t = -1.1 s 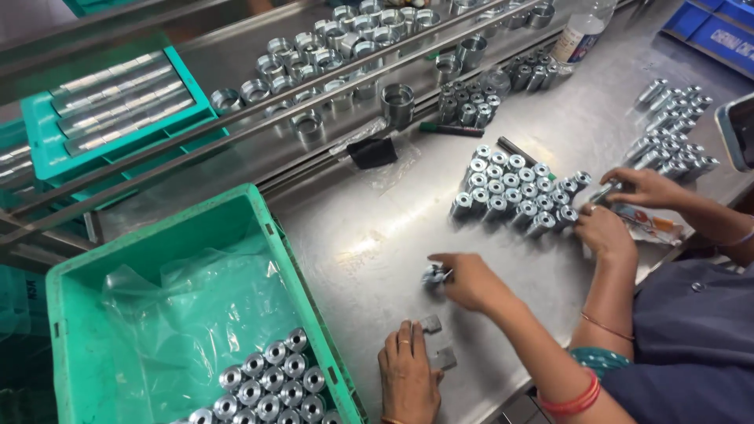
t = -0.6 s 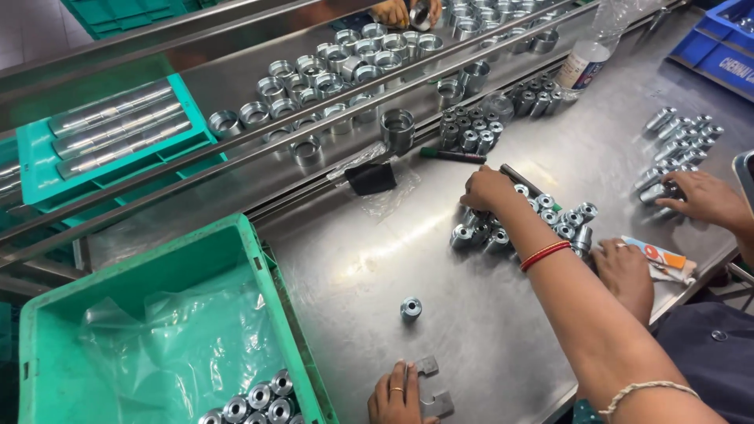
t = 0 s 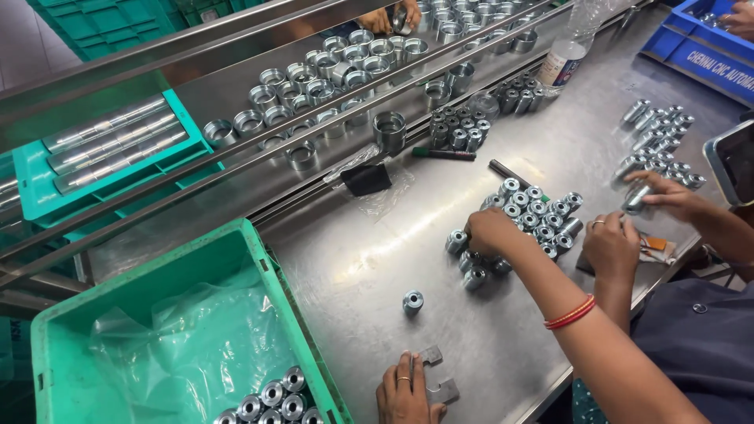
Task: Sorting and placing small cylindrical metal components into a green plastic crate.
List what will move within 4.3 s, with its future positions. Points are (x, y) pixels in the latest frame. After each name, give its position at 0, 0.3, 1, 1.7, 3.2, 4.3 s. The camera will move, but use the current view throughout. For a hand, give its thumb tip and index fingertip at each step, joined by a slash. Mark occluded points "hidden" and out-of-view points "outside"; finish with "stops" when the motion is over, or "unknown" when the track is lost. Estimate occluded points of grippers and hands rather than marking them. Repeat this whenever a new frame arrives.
small steel cylinder with bore: (456, 243) (454, 264) (450, 315) (420, 313) (386, 309) (386, 309)
small steel cylinder with bore: hidden hidden hidden hidden (461, 345) (415, 289)
small steel cylinder with bore: (475, 278) (475, 278) (475, 278) (475, 278) (475, 278) (441, 391)
right hand: (474, 237)/(470, 234) (427, 259)/(424, 244) (456, 317)/(450, 308) (429, 321)/(426, 295) (454, 348)/(463, 340) (449, 372)/(455, 349)

